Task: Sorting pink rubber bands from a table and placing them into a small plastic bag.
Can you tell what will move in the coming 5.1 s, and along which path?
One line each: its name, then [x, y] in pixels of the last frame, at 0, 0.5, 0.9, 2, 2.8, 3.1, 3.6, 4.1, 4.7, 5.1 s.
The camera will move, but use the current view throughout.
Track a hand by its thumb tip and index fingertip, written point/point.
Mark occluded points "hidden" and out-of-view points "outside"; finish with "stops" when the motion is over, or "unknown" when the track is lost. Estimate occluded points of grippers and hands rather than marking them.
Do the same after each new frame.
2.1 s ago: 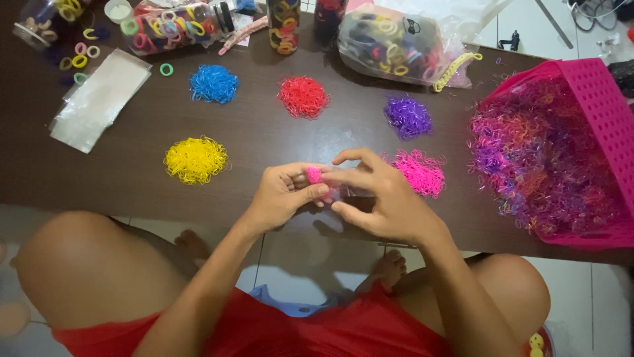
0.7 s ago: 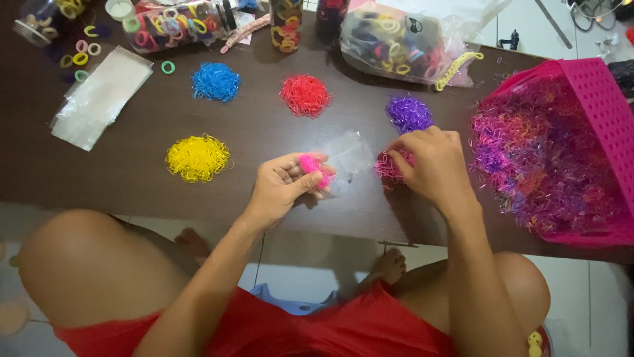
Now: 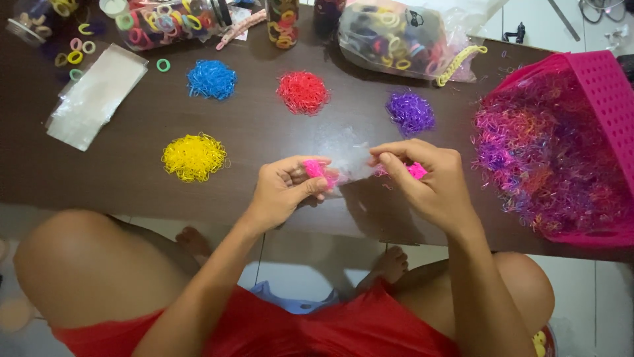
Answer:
small clear plastic bag with pink rubber bands: [342, 168] [331, 177] [332, 176] [329, 177] [318, 156] [317, 159] [339, 173] [337, 177] [333, 181] [334, 181]
left hand: [329, 180]/[329, 161] [332, 186]/[332, 166] [331, 186]/[332, 167] [333, 187]/[335, 168] [300, 158]/[306, 143] [300, 161]/[306, 145] [329, 188]/[330, 165] [332, 189]/[333, 167] [331, 193]/[334, 170] [332, 193]/[334, 172]
right hand: [382, 158]/[370, 156] [354, 184]/[331, 172] [354, 183]/[334, 177] [351, 180]/[333, 171] [384, 175]/[384, 171] [385, 188]/[394, 189] [389, 158]/[390, 157] [373, 176]/[356, 178] [359, 184]/[338, 175] [357, 188]/[340, 171]

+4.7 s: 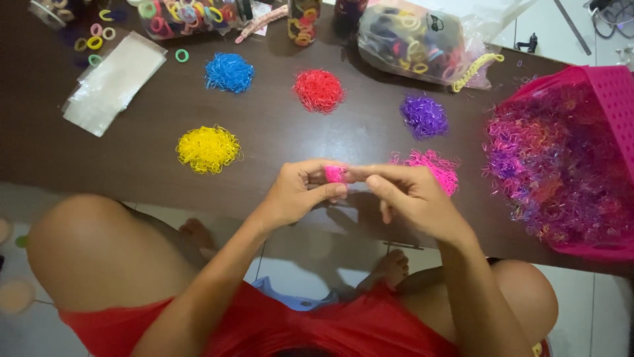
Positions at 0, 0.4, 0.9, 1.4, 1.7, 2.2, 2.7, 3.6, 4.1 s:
small clear plastic bag with pink rubber bands: [347, 178] [347, 178] [351, 166] [344, 157] [346, 156] [347, 157] [349, 158] [355, 168] [350, 167]
left hand: [343, 189]/[347, 167] [344, 189]/[347, 168] [342, 181]/[343, 160] [329, 167]/[331, 149] [329, 167]/[332, 150] [331, 169]/[334, 150] [334, 172]/[335, 151] [343, 181]/[345, 160] [341, 180]/[341, 160]
right hand: [374, 182]/[352, 172] [372, 186]/[355, 168] [398, 163]/[382, 154] [390, 174]/[390, 157] [387, 167]/[390, 161] [399, 159]/[398, 155] [393, 167]/[393, 163] [390, 157]/[389, 153] [400, 161]/[380, 169]

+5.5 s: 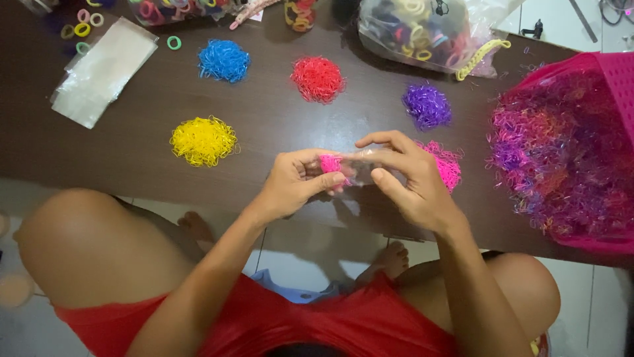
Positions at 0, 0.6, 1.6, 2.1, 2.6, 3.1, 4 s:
small clear plastic bag with pink rubber bands: [347, 168] [338, 172] [338, 172] [339, 170] [346, 166] [345, 167] [348, 149]
left hand: [343, 178]/[345, 158] [342, 177]/[346, 157] [342, 180]/[346, 159] [343, 179]/[346, 158] [341, 176]/[345, 157] [342, 177]/[344, 159] [331, 160]/[332, 141]
right hand: [372, 173]/[354, 161] [359, 189]/[338, 169] [355, 196]/[336, 176] [360, 183]/[340, 188] [376, 172]/[352, 175] [370, 173]/[347, 165] [393, 165]/[400, 156]

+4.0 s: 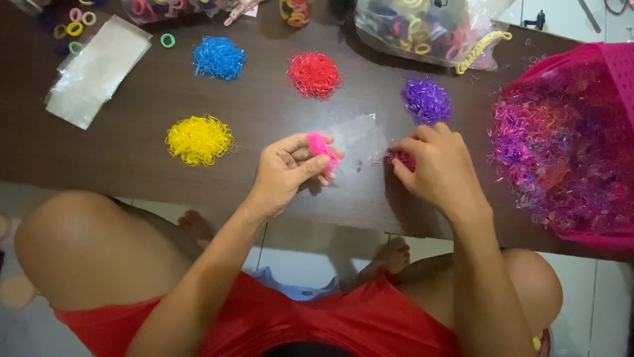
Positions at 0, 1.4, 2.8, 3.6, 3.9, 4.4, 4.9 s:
small clear plastic bag with pink rubber bands: [345, 145] [351, 159] [339, 163] [345, 148] [346, 147] [347, 147] [348, 153]
left hand: [328, 156]/[329, 137] [340, 168]/[339, 150] [341, 175]/[340, 153] [331, 160]/[330, 140] [332, 161]/[332, 142] [333, 159]/[332, 141] [336, 164]/[336, 144]
right hand: [391, 161]/[399, 152] [388, 151]/[372, 151] [366, 161]/[344, 164] [398, 147]/[402, 145] [400, 147]/[405, 145] [388, 137]/[389, 135] [384, 155]/[368, 148]

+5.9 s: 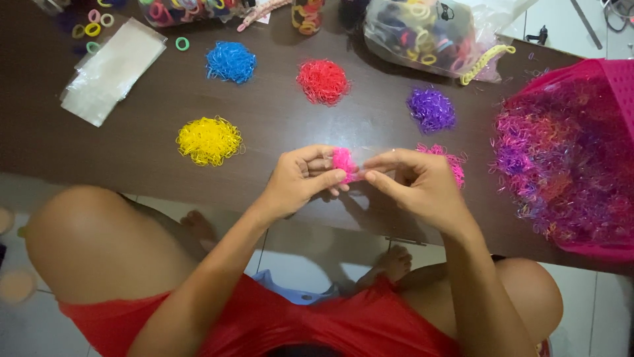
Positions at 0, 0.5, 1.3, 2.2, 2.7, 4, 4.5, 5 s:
right hand: [373, 179]/[369, 165] [372, 172]/[361, 167] [367, 181]/[358, 167] [368, 177]/[351, 169] [380, 165]/[355, 160] [409, 145]/[378, 145] [426, 153]/[428, 145] [427, 149]/[429, 147]

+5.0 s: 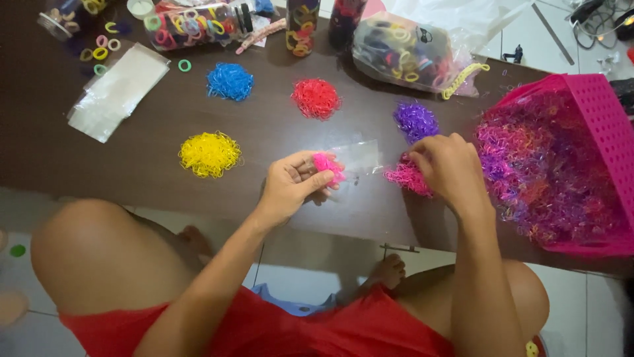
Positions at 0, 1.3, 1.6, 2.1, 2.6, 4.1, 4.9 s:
small clear plastic bag with pink rubber bands: [347, 163] [350, 167] [348, 171] [340, 176] [340, 177] [340, 174] [335, 175]
left hand: [333, 173]/[332, 158] [337, 180]/[333, 161] stops
right hand: [414, 158]/[415, 156] [391, 151]/[384, 145] [371, 170]/[358, 165] [356, 183]/[341, 178] [360, 177]/[339, 182] [366, 173]/[353, 173] [353, 178]/[339, 170]

